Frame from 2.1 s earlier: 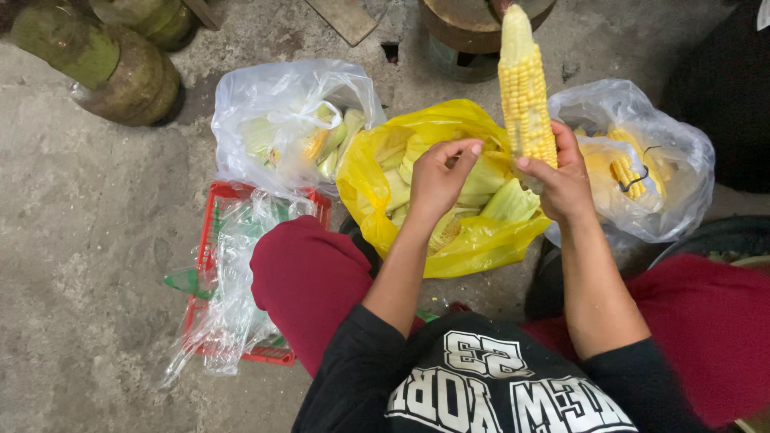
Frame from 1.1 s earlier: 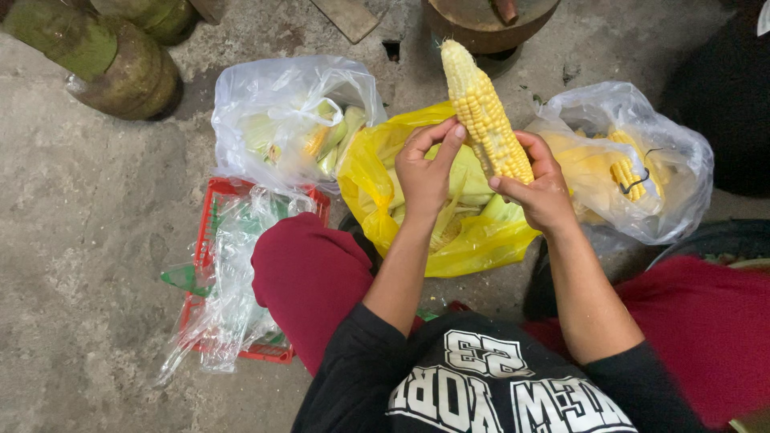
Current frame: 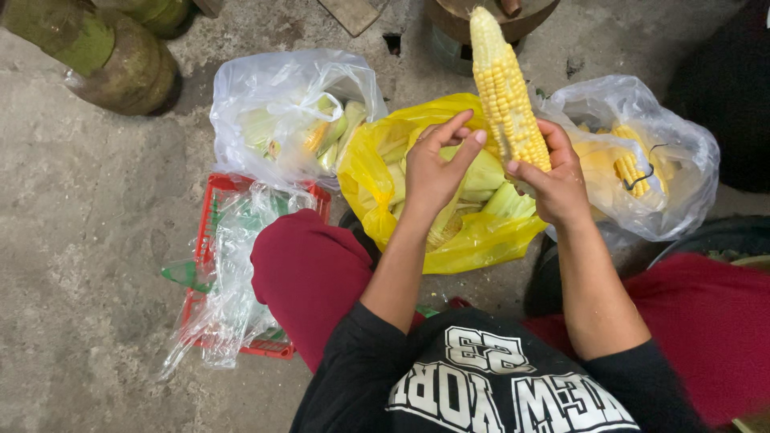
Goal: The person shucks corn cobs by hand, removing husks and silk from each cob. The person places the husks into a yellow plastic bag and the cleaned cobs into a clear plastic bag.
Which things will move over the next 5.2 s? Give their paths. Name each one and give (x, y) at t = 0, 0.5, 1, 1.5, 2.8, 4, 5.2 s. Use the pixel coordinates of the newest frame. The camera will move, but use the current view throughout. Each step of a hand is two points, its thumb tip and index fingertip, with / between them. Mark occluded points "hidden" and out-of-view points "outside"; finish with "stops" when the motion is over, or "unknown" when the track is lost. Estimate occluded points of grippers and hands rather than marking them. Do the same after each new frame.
husked yellow corn cob: (508, 96) (516, 94) (509, 94) (460, 118) (467, 137) (499, 150) (460, 141)
left hand: (481, 139)/(469, 114) (465, 149)/(461, 131) (495, 179)/(461, 123) (467, 151)/(468, 128) (479, 171)/(471, 140) (495, 181)/(485, 143) (438, 146)/(466, 131)
right hand: (510, 165)/(526, 124) (515, 162)/(530, 122) (510, 162)/(530, 119) (507, 149)/(509, 138) (482, 163)/(497, 137) (541, 137)/(548, 135) (494, 176)/(499, 148)

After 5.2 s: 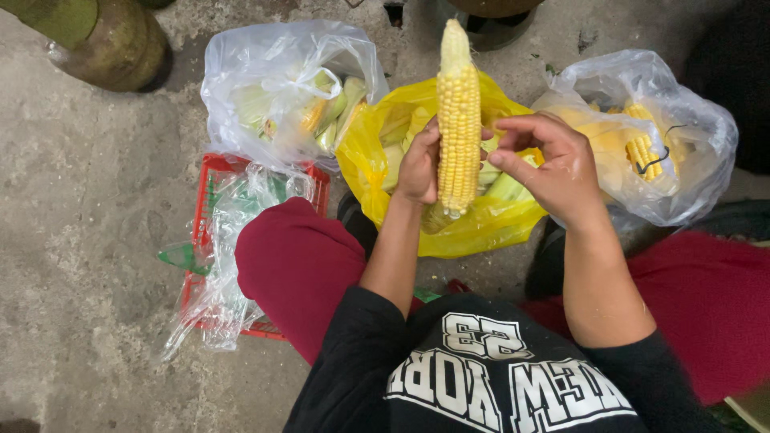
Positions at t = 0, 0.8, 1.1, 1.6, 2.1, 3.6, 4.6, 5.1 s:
husked yellow corn cob: (458, 123) (467, 137) (461, 129) (457, 125) (454, 121) (431, 109) stops
left hand: (435, 127)/(465, 111) (448, 139)/(474, 122) (439, 134)/(457, 112) (436, 131)/(450, 107) (434, 127)/(450, 105) (412, 113)/(419, 87) (416, 115)/(430, 89) (412, 114)/(426, 90)
right hand: (493, 160)/(499, 130) (510, 140)/(522, 141) (491, 142)/(502, 122) (489, 145)/(502, 131) (479, 156)/(494, 144) (487, 182)/(500, 175) (470, 155)/(474, 148) (464, 166)/(469, 145)

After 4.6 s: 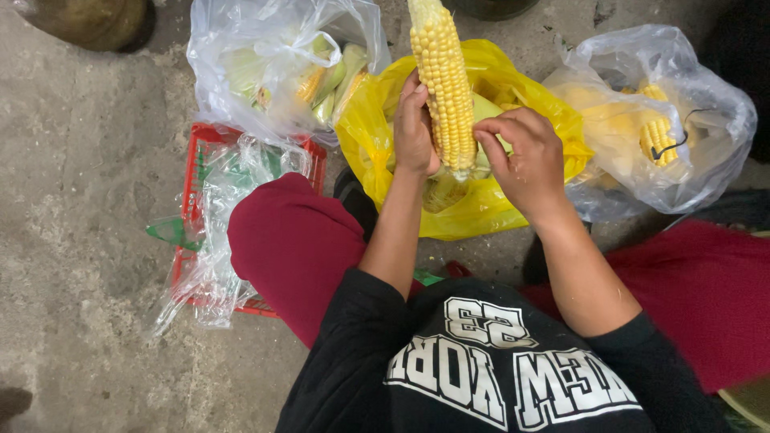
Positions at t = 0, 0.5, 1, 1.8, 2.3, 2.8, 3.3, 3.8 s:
husked yellow corn cob: (444, 84) (441, 84) (458, 90) (463, 89) (424, 83) (396, 90) (467, 92) (718, 99)
left hand: (421, 89)/(437, 61) (417, 88)/(433, 62) (434, 88)/(453, 62) (439, 98)/(451, 67) (403, 95)/(412, 67) (376, 93)/(381, 74) (489, 84)/(470, 70) (428, 59)/(420, 51)
right hand: (478, 133)/(483, 126) (472, 146)/(479, 122) (494, 117)/(502, 112) (483, 124)/(488, 114) (486, 126)/(500, 124) (483, 128)/(488, 128) (482, 157)/(512, 75) (706, 139)/(746, 108)

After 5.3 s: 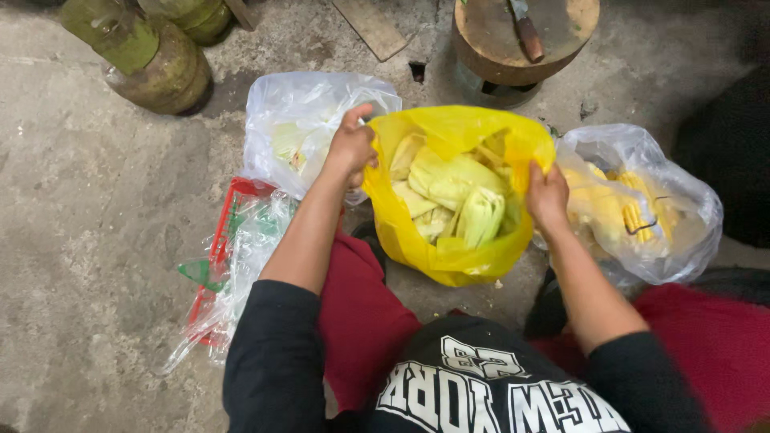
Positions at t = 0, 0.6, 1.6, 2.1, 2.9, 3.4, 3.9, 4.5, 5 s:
yellow plastic bag of husks: (457, 195) (484, 179) (480, 195) (477, 182) (477, 182) (472, 179) (458, 203) (478, 177) (478, 177)
corn cob in pale green husk with exposed kernels: hidden hidden hidden hidden (351, 152) (304, 79) (418, 105) (510, 181) (496, 202)
corn cob in pale green husk with exposed kernels: hidden hidden hidden hidden (335, 143) (321, 66) (458, 84) (473, 175) (469, 188)
clear plastic wrap: hidden hidden hidden hidden (342, 150) (314, 80) (442, 110) (491, 181) (480, 195)
left hand: (369, 135)/(369, 109) (385, 139)/(379, 109) (410, 233)/(384, 213) (367, 138)/(368, 132) (349, 156)/(328, 134) (284, 86)/(318, 67) (386, 121)/(427, 85) (486, 208)/(458, 150) (485, 215)/(464, 155)
right hand: (534, 165)/(537, 161) (586, 141)/(594, 142) (456, 203)/(466, 178) (480, 191)/(487, 179) (466, 200)/(470, 186) (497, 209)/(522, 190) (473, 205)/(487, 184) (506, 176)/(553, 115) (492, 181)/(504, 148)

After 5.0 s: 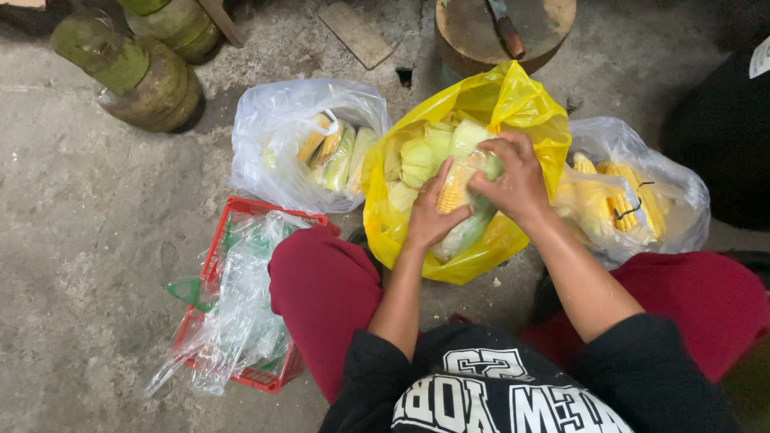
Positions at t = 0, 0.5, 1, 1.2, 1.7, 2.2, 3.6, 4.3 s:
corn cob in pale green husk with exposed kernels: (481, 198) (476, 179) (458, 185) (458, 184) (475, 193) (471, 189) (459, 217) (454, 218)
corn cob in pale green husk with exposed kernels: (455, 186) (449, 160) (423, 164) (423, 167) (436, 177) (426, 180) (426, 206) (409, 198)
clear plastic wrap: (466, 192) (457, 175) (441, 180) (441, 179) (461, 185) (454, 185) (428, 205) (421, 205)
left hand: (472, 211)/(448, 155) (442, 177)/(431, 145) (434, 169)/(427, 164) (441, 167)/(430, 161) (446, 173)/(442, 166) (448, 179)/(423, 161) (416, 161)/(419, 170) (409, 160)/(398, 157)
right hand: (476, 177)/(485, 145) (470, 188)/(474, 172) (451, 190)/(458, 158) (453, 185)/(462, 164) (494, 143)/(494, 155) (528, 156)/(515, 130) (454, 211)/(460, 196) (448, 219)/(458, 196)

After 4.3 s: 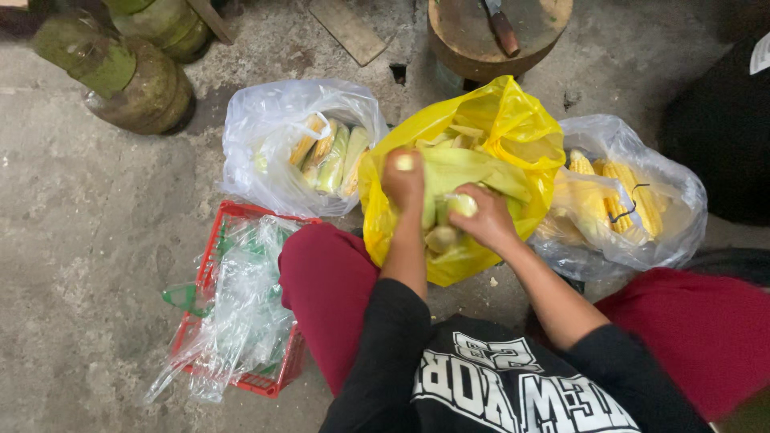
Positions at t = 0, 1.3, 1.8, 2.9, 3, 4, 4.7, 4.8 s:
corn cob in pale green husk with exposed kernels: (457, 212) (473, 147) (502, 159) (497, 140) (476, 141) hidden (455, 170) (461, 171)
corn cob in pale green husk with exposed kernels: (415, 192) (485, 165) (485, 165) (485, 165) (485, 165) hidden hidden hidden
clear plastic wrap: (423, 198) (428, 151) (411, 134) (469, 80) (417, 97) (497, 149) (132, 197) (174, 210)
left hand: (411, 153)/(399, 149) (415, 140)/(412, 123) (354, 108)/(350, 78) (403, 39)/(417, 42) (354, 58)/(356, 24) (478, 193)/(452, 139) (159, 210)/(140, 187) (191, 248)/(157, 239)
right hand: (451, 213)/(461, 190) (448, 196)/(501, 151) (505, 177)/(517, 141) (479, 141)/(503, 119) (451, 157)/(466, 139) (507, 138)/(492, 133) (471, 167)/(476, 181) (481, 158)/(484, 173)

